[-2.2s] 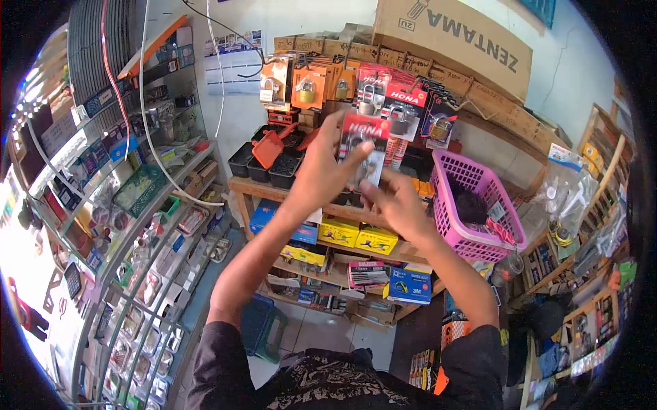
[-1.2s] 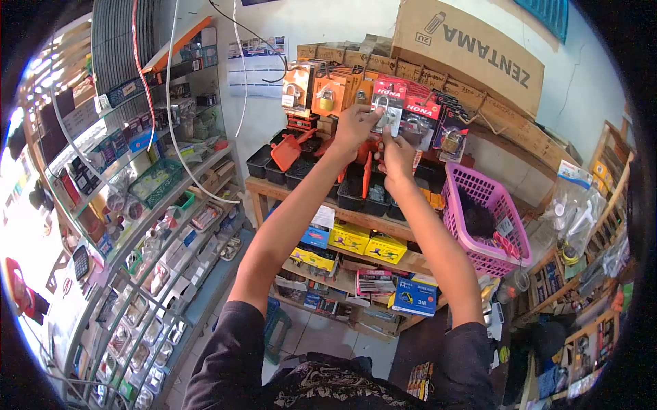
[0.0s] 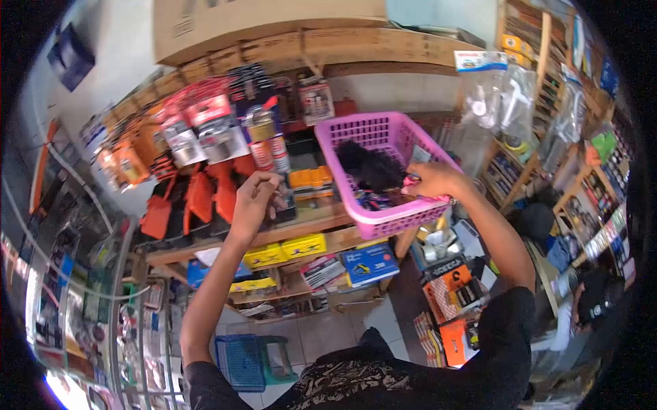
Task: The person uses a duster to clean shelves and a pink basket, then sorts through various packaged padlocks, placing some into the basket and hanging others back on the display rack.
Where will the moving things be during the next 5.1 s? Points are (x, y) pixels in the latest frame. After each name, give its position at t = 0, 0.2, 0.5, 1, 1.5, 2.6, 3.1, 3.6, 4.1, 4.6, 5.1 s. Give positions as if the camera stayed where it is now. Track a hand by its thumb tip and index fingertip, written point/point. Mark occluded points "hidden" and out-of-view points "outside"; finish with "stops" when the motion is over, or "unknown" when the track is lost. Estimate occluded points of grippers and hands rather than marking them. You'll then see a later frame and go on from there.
black and blue feather duster: (376, 169) (396, 148) (455, 135) (451, 134) (449, 135) (277, 280) (252, 294) (246, 276) (252, 265) (249, 299) (244, 302)
orange brass padlock pack: hidden hidden (420, 150) (420, 158) (409, 121) (279, 315) (249, 324) (225, 307) (200, 286) hidden hidden
left hand: (275, 180)/(280, 179) (355, 148)/(353, 148) (394, 158)/(387, 157) (429, 171)/(414, 159) (395, 125)/(394, 128) (286, 311)/(288, 302) (250, 315)/(256, 303) (223, 290)/(242, 281) (193, 289)/(210, 270) (185, 297)/(196, 274) (202, 292)/(208, 274)
right hand: (408, 187)/(412, 171) (441, 168)/(436, 156) (508, 174)/(504, 156) (507, 177)/(505, 163) (507, 182)/(504, 174) (378, 271)/(369, 269) (330, 298)/(326, 296) (320, 295)/(313, 288) (321, 313)/(313, 305) (326, 326)/(330, 331) (325, 323)/(322, 327)

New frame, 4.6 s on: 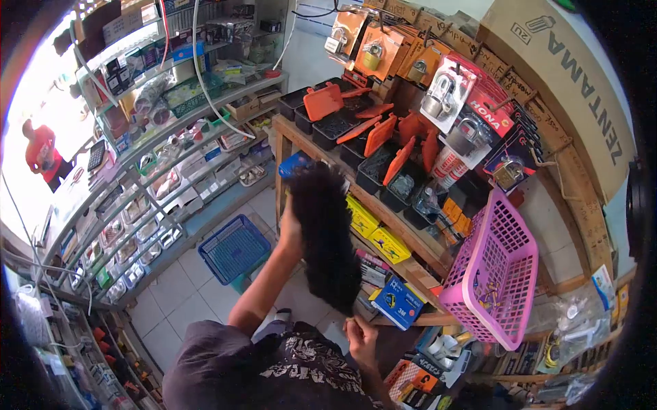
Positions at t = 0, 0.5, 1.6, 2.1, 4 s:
black and blue feather duster: (327, 241) (324, 240) (330, 244) (320, 254) (323, 252)
left hand: (294, 189)/(321, 182) (308, 199)/(324, 190) (306, 187)/(322, 176) (311, 192)/(333, 184) (319, 219)/(335, 209)

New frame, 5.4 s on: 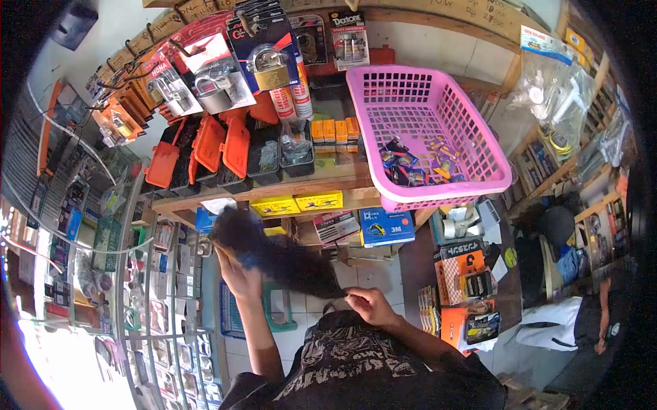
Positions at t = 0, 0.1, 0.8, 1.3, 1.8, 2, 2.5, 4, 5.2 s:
black and blue feather duster: (277, 258) (275, 272) (290, 263) (311, 255) (305, 270) (304, 263) (342, 242) (410, 142) (410, 142)
orange brass padlock pack: hidden hidden hidden (268, 237) (277, 243) (268, 246) (248, 235) (252, 242) (74, 179)
left hand: (218, 247)/(225, 226) (221, 248)/(228, 227) (239, 245)/(245, 221) (255, 240)/(256, 224) (257, 243)/(255, 229) (250, 246)/(249, 237) (234, 244)/(241, 223) (247, 236)/(259, 216) (106, 180)/(121, 189)
right hand: (346, 303)/(345, 299) (348, 304)/(347, 300) (361, 305)/(359, 301) (376, 298)/(373, 293) (376, 288)/(369, 288) (376, 286)/(369, 287) (442, 274)/(436, 267) (355, 228)/(346, 208) (111, 162)/(121, 172)

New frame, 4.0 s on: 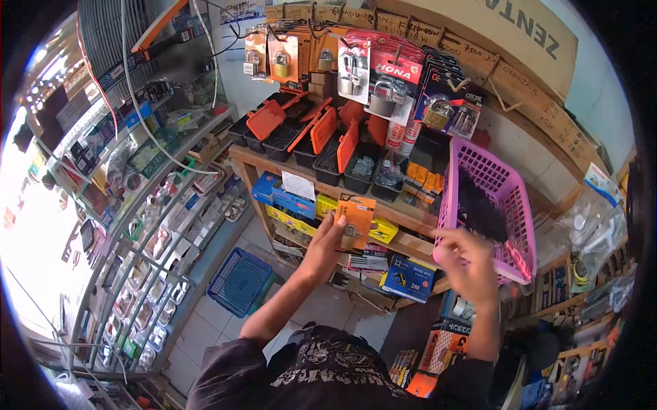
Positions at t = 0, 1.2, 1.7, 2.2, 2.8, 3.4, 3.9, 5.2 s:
orange brass padlock pack: (354, 222) (278, 70) (292, 54) (310, 61) (315, 58) (320, 54) stops
left hand: (340, 217)/(351, 208) (274, 94)/(274, 111) (286, 68)/(289, 88) (302, 82)/(307, 98) (304, 77)/(311, 89) (307, 77)/(315, 89) (348, 105)/(358, 81) (293, 86)/(294, 64)
right hand: (440, 248)/(438, 233) (300, 85)/(295, 98) (314, 64)/(306, 77) (326, 76)/(314, 89) (330, 71)/(319, 83) (332, 71)/(322, 82) (364, 97)/(367, 65) (316, 98)/(314, 68)

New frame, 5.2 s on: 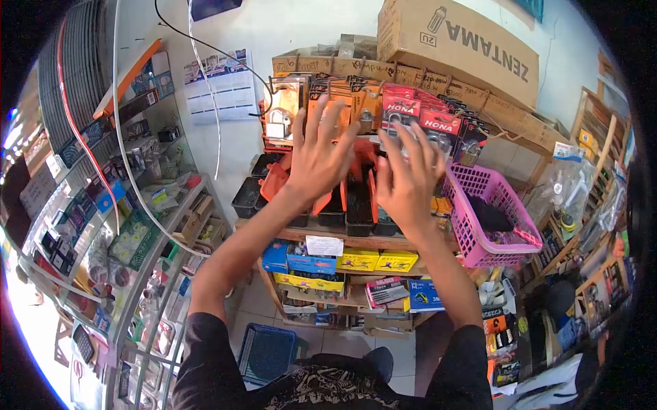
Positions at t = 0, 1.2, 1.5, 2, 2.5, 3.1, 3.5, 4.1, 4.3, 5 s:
black and blue feather duster: (492, 217) (492, 217) (492, 217) (489, 212) (542, 223) (538, 230) (535, 227) (531, 220) (535, 216) (398, 269)
small dark blue padlock pack: hidden hidden hidden hidden hidden (461, 234) (471, 228) (479, 198) (435, 230) hidden
left hand: (350, 148)/(358, 126) (345, 158)/(354, 127) (368, 212)/(381, 186) (467, 225)/(475, 206) (486, 224)/(482, 212) (461, 230)/(470, 216) (474, 224)/(477, 213) (475, 182)/(473, 187) (429, 216)/(438, 218) (354, 266)/(358, 244)
right hand: (389, 159)/(391, 130) (391, 217)/(384, 198) (479, 228)/(479, 215) (515, 233)/(516, 225) (570, 266)/(571, 261) (560, 272)/(562, 269) (556, 266)/(557, 262) (547, 264)/(547, 259) (547, 268)/(546, 263) (457, 294)/(464, 299)

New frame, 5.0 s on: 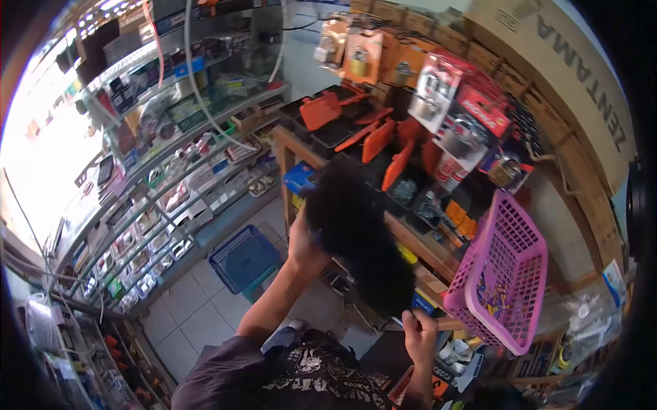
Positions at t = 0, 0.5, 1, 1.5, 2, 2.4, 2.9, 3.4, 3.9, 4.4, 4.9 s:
black and blue feather duster: (361, 241) (301, 234) (304, 227) (313, 239) (338, 245) (313, 251) (328, 246) (351, 254) (390, 259) (369, 273) (384, 282)
small dark blue padlock pack: hidden hidden hidden (293, 175) (310, 197) (312, 203) (314, 210) (317, 216) (337, 230) (392, 232) (416, 249)
left hand: (312, 201)/(332, 185) (254, 177)/(291, 167) (278, 168)/(313, 162) (285, 170)/(324, 169) (300, 177)/(338, 178) (302, 185)/(339, 185) (305, 186)/(343, 188) (311, 200)/(330, 193) (333, 215)/(345, 210) (365, 211)/(392, 217) (392, 205)/(425, 225)
right hand: (401, 316)/(406, 328) (360, 307)/(366, 321) (356, 303)/(362, 318) (360, 311)/(365, 329) (360, 323)/(360, 339) (353, 319)/(358, 337) (357, 320)/(359, 337) (361, 321)/(362, 339) (377, 330)/(369, 346) (370, 339)/(369, 354) (384, 347)/(381, 360)

